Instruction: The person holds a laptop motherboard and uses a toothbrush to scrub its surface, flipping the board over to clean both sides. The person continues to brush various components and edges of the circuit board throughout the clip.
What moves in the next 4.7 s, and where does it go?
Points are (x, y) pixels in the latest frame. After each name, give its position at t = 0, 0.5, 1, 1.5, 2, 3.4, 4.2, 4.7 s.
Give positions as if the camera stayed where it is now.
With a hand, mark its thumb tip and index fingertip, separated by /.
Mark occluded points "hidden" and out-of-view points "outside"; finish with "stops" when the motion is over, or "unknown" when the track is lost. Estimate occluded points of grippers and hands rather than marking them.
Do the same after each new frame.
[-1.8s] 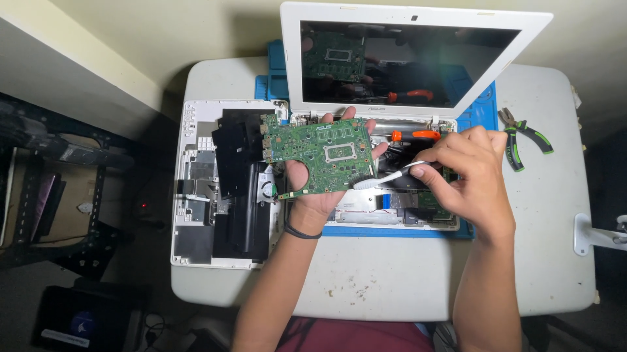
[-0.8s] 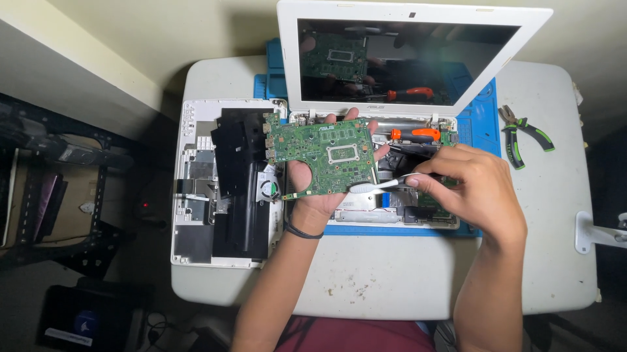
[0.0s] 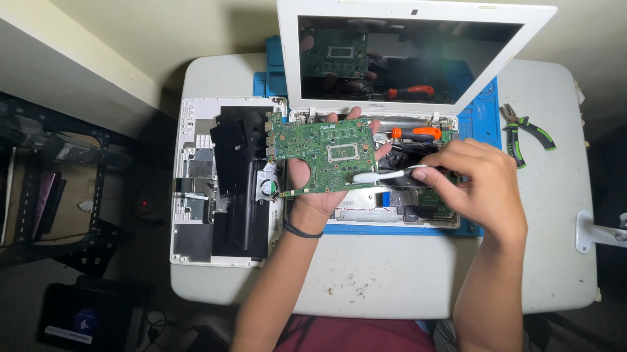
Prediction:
white and black toothbrush: (404, 173) (394, 182) (401, 176) (397, 183) (403, 181) (405, 176) (417, 168) (414, 164)
left hand: (298, 154)/(334, 117) (301, 142)/(337, 118) (298, 159)/(336, 117) (298, 147)/(339, 118) (300, 156)/(339, 118) (297, 144)/(335, 117) (300, 138)/(335, 116) (296, 160)/(334, 116)
right hand: (415, 168)/(423, 172) (403, 179)/(411, 181) (408, 173)/(417, 175) (405, 179)/(416, 178) (411, 179)/(421, 178) (414, 173)/(424, 174) (429, 162)/(433, 170) (427, 160)/(433, 168)

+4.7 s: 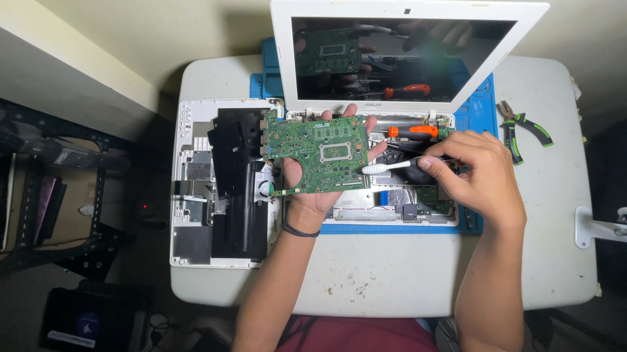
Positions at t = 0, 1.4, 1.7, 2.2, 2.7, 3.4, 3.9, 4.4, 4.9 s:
green laptop motherboard: (315, 152) (320, 153) (322, 153) (321, 152) (320, 153) (317, 151) (320, 151) (328, 154) (331, 155)
white and black toothbrush: (410, 162) (406, 165) (408, 169) (410, 163) (416, 152) (405, 170) (403, 183) (389, 173) (413, 131)
left hand: (292, 160)/(329, 115) (285, 153)/(329, 112) (288, 144)/(331, 111) (286, 145)/(330, 112) (288, 142)/(328, 112) (298, 133)/(330, 115) (297, 154)/(337, 113) (286, 145)/(345, 113) (288, 135)/(354, 107)
right hand: (423, 158)/(429, 165) (408, 158)/(407, 164) (409, 164)/(411, 169) (413, 158)/(415, 164) (423, 150)/(424, 155) (415, 163)/(419, 168) (413, 181)/(416, 184) (398, 170)/(405, 174) (424, 133)/(431, 136)

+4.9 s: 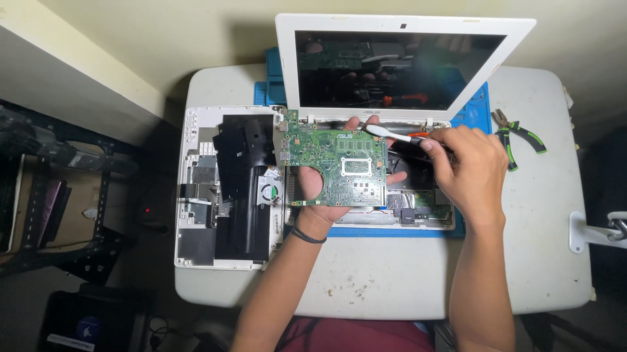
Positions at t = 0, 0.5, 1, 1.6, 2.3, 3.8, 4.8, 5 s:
white and black toothbrush: (411, 140) (422, 147) (418, 174) (408, 184) (405, 183) (411, 165) (403, 173) (414, 156)
left hand: (291, 142)/(355, 116) (305, 157)/(359, 117) (301, 152)/(351, 117) (288, 149)/(352, 118) (282, 159)/(347, 117) (285, 163)/(351, 118) (284, 154)/(355, 119) (286, 166)/(354, 118)
right hand: (423, 141)/(429, 144) (440, 138)/(436, 149) (431, 158)/(434, 171) (415, 172)/(423, 178) (411, 172)/(419, 176) (425, 161)/(429, 165) (412, 173)/(418, 168) (430, 159)/(430, 156)

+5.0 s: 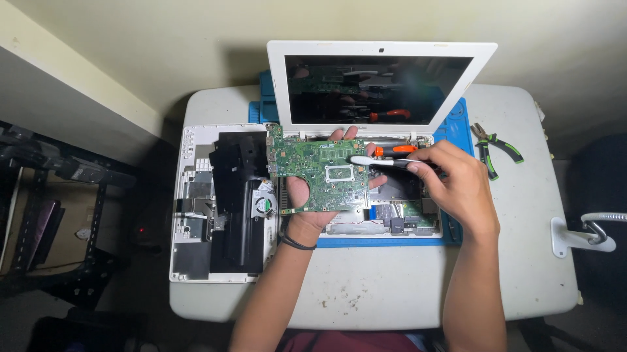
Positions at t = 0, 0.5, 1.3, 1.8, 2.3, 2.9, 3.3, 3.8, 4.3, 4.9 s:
white and black toothbrush: (396, 162) (395, 157) (383, 163) (392, 151) (394, 160) (384, 183) (386, 188) (402, 182) (371, 196) (386, 191)
left hand: (276, 174)/(339, 129) (280, 153)/(339, 130) (276, 157)/(340, 130) (285, 152)/(343, 131) (283, 155)/(341, 130) (275, 150)/(325, 125) (281, 169)/(325, 126) (284, 176)/(331, 129) (280, 157)/(332, 133) (287, 176)/(333, 131)
right hand: (410, 165)/(411, 162) (410, 157)/(409, 154) (396, 157)/(397, 159) (410, 148)/(411, 150) (410, 152)/(410, 160) (397, 172)/(398, 177) (404, 176)/(403, 181) (422, 169)/(422, 179) (386, 186)/(388, 192) (403, 180)/(403, 185)

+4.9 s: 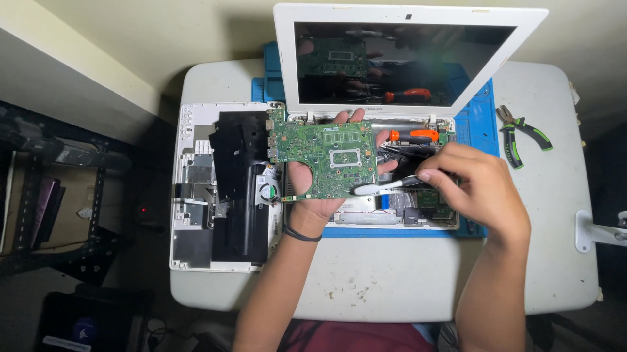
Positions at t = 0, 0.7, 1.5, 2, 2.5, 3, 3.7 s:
white and black toothbrush: (403, 182) (426, 165) (426, 168) (410, 167) (392, 182) (396, 179) (417, 170)
left hand: (295, 165)/(346, 114) (293, 163)/(339, 113) (295, 165)/(343, 113) (302, 135)/(352, 115) (298, 161)/(349, 114) (292, 156)/(341, 113) (292, 163)/(339, 110)
right hand: (423, 170)/(422, 176) (444, 153)/(447, 168) (444, 156)/(448, 166) (429, 154)/(431, 164) (404, 169)/(417, 174) (408, 168)/(421, 173) (433, 158)/(439, 168)

